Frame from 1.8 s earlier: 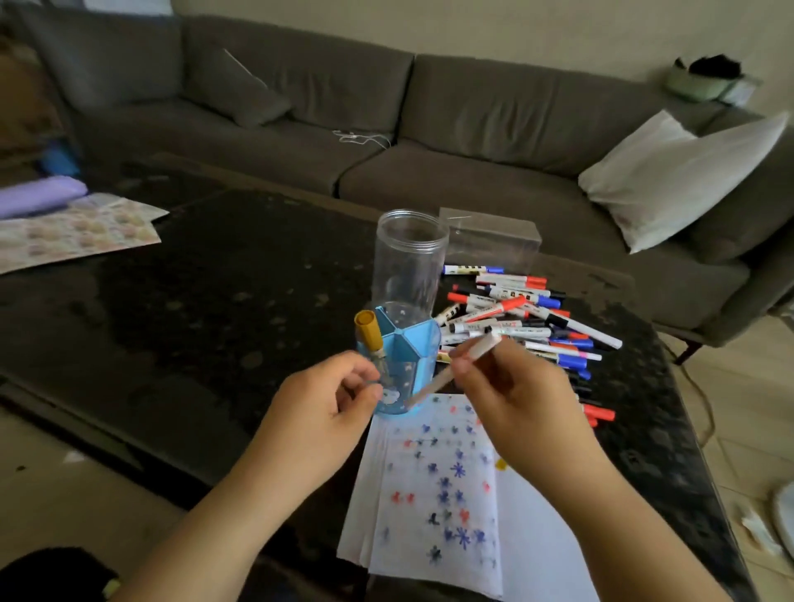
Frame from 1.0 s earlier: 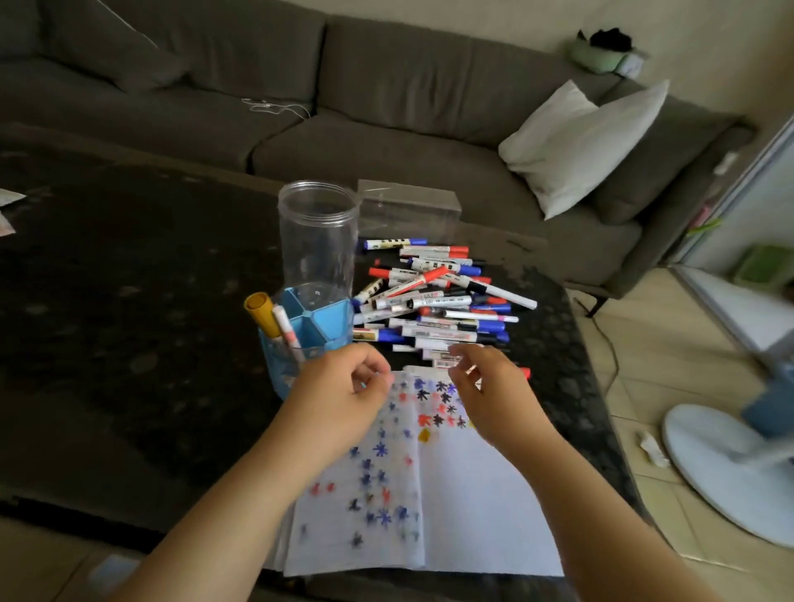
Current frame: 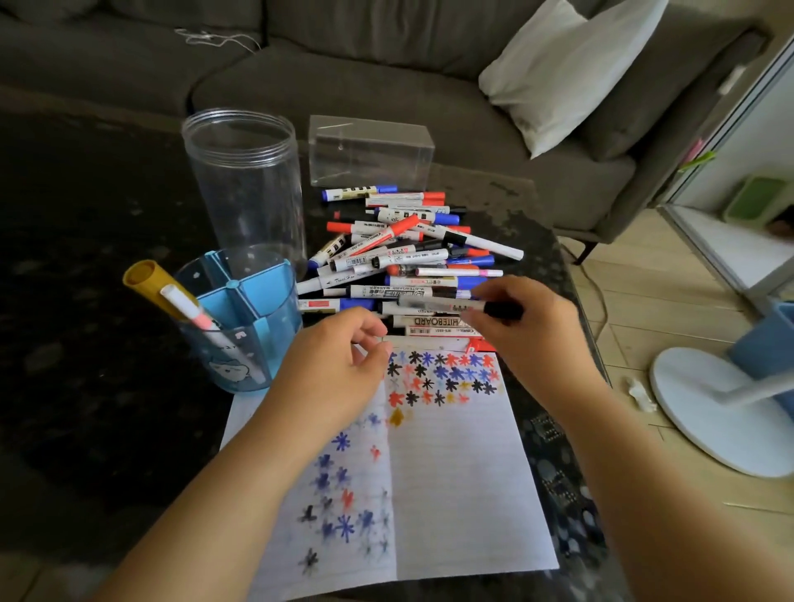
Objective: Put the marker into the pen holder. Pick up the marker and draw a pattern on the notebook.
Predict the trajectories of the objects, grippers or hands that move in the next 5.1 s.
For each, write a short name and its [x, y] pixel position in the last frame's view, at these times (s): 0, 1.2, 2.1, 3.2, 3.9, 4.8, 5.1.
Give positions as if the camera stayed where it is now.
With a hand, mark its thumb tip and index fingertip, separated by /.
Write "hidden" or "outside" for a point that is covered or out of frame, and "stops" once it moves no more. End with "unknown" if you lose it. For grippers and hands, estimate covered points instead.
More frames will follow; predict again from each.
black-capped marker labeled WHITEBOARD: [459, 305] [484, 460] [471, 439] [495, 423] [496, 427] [525, 416] [544, 412]
left hand: [389, 339]/[396, 327] [455, 366]/[472, 373] [400, 334]/[417, 345] [395, 382]/[395, 370] [397, 382]/[398, 378] [392, 375]/[396, 362] [395, 358]/[406, 358]
right hand: [466, 310]/[471, 289] [441, 395]/[423, 411] [434, 408]/[439, 442] [430, 395]/[457, 419] [437, 398]/[463, 426] [446, 384]/[470, 415] [493, 373]/[497, 399]

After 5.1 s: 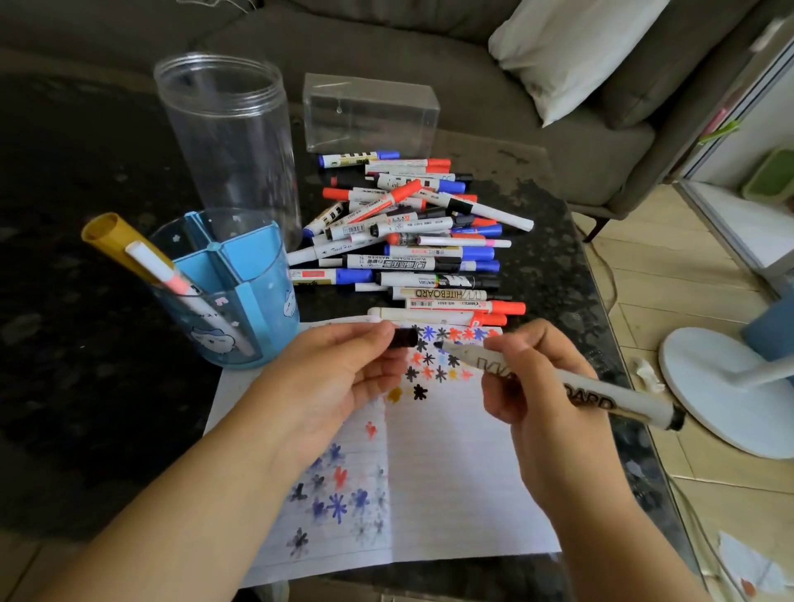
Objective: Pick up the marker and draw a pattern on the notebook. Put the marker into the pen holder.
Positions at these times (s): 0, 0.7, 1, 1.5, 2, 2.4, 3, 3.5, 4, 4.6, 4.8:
black-capped marker labeled WHITEBOARD: [558, 386] [562, 376] [513, 350] [334, 344] [234, 213] [213, 289] stops
white marker with black cap and black graphic label: [439, 281] [439, 281] [439, 281] [439, 281] [439, 281] [439, 281] [439, 281] [434, 279] [489, 364] [492, 436] [485, 434]
left hand: [393, 329]/[405, 329] [457, 395]/[462, 404] [440, 350]/[445, 356] [341, 338]/[334, 317] [221, 341]/[213, 296] [312, 325]/[321, 313] [396, 310]/[401, 286] [392, 316]/[397, 299] [416, 313]/[413, 294] [463, 313]/[506, 334] [451, 321]/[474, 342]
right hand: [501, 345]/[504, 373] [493, 350]/[531, 385] [484, 307]/[479, 359] [320, 354]/[309, 326] [258, 193]/[271, 212] [360, 262]/[351, 227] [468, 309]/[467, 281] [460, 289]/[461, 269] [496, 335]/[473, 326] [465, 336]/[433, 363] [448, 343]/[449, 404]

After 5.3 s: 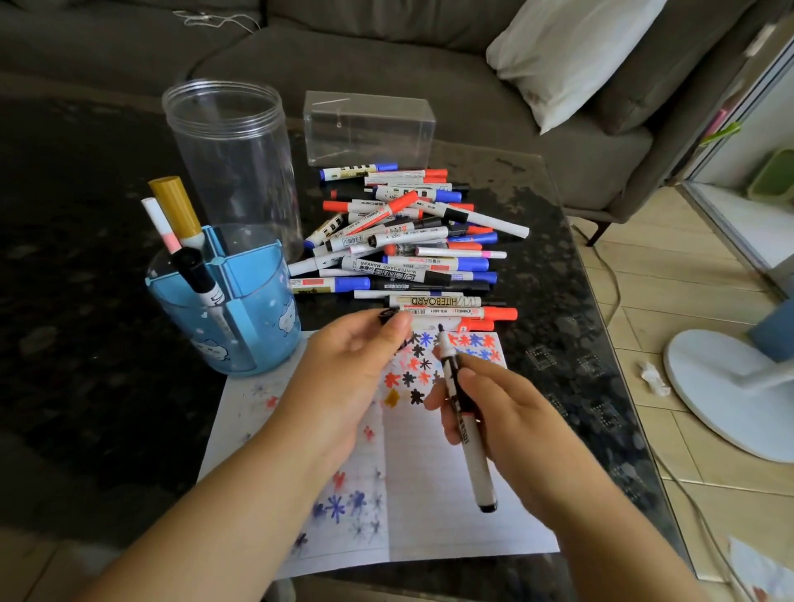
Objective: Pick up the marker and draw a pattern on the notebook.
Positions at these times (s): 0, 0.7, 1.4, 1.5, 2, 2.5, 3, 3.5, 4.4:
white marker with black cap and black graphic label: [465, 420] [517, 394] [498, 409] [500, 409] [512, 406] [533, 387] [570, 396] [591, 443] hidden
left hand: [415, 313]/[420, 313] [425, 369]/[423, 352] [419, 381]/[422, 357] [419, 382]/[422, 358] [419, 376]/[422, 358] [421, 347]/[431, 337] [468, 396]/[467, 430] [400, 342]/[398, 306] unknown
right hand: [456, 367]/[431, 390] [478, 353]/[454, 377] [445, 385]/[470, 408] [453, 386]/[479, 410] [449, 374]/[467, 392] [500, 357]/[498, 378] [503, 370]/[534, 403] [446, 342]/[457, 338] outside

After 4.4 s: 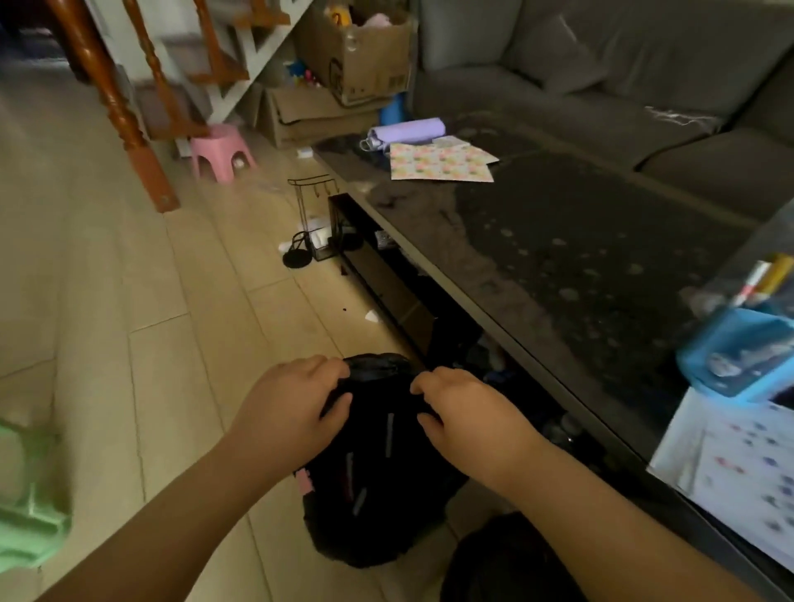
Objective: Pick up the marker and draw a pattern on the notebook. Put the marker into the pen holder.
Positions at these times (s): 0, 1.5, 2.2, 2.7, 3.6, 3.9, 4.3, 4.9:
left hand: [352, 396]/[346, 389] outside outside outside outside outside outside outside
right hand: [414, 405]/[405, 378] outside outside outside outside outside outside outside

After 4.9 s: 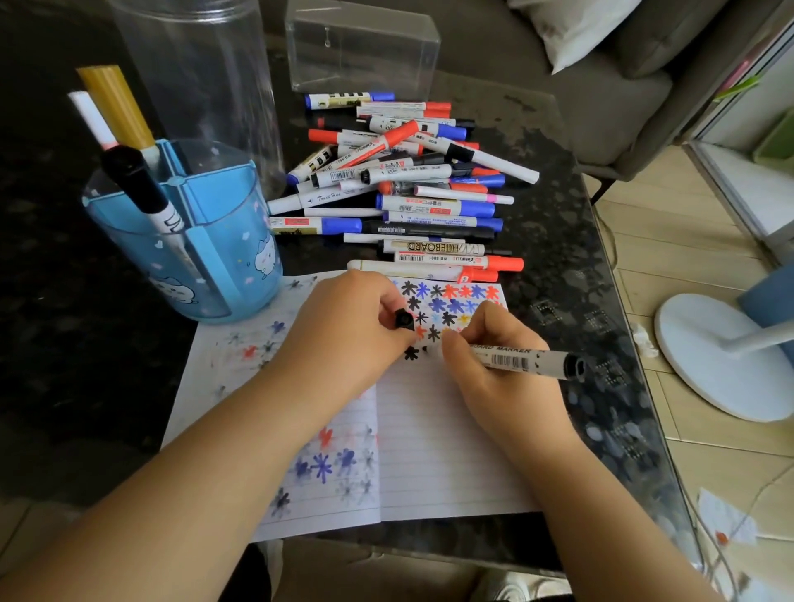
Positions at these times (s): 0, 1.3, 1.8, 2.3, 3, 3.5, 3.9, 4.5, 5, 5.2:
black-capped white marker with barcode and dense print: [506, 359] [581, 318] [582, 322] [602, 326] hidden hidden hidden hidden hidden hidden
left hand: [421, 331]/[414, 315] [420, 279]/[429, 272] [473, 330]/[478, 352] [496, 318]/[508, 325] unknown
right hand: [446, 333]/[477, 361] [537, 286]/[525, 311] [529, 294]/[554, 335] [535, 279]/[558, 338] unknown

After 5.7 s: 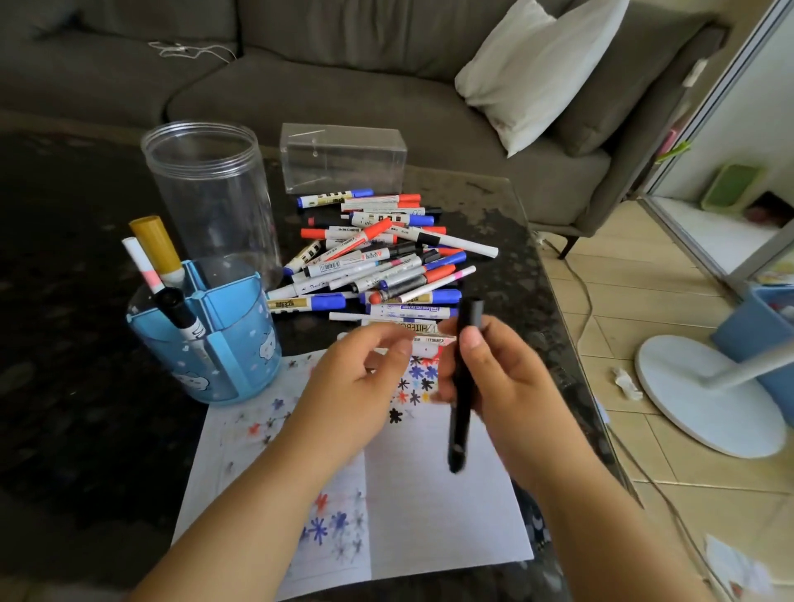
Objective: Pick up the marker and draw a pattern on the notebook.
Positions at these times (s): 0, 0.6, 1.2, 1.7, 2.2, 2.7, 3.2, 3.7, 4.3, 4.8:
all-black marker: [464, 385] [444, 440] [457, 452] [494, 407] [481, 415] [479, 415] [475, 417] [485, 413] [518, 381] [500, 384]
left hand: [411, 336]/[427, 332] [422, 346]/[449, 364] [392, 331]/[395, 342] [401, 389]/[395, 377] [407, 396]/[399, 382] [406, 398]/[398, 385] [405, 397]/[397, 383] [399, 390]/[396, 369] [397, 366]/[409, 365] [423, 399]/[434, 434]
right hand: [462, 338]/[434, 345] [418, 370]/[390, 402] [432, 402]/[420, 372] [446, 400]/[438, 384] [422, 397]/[443, 414] [431, 400]/[452, 423] [423, 397]/[445, 418] [433, 396]/[455, 417] [480, 349]/[493, 383] [456, 368]/[488, 398]

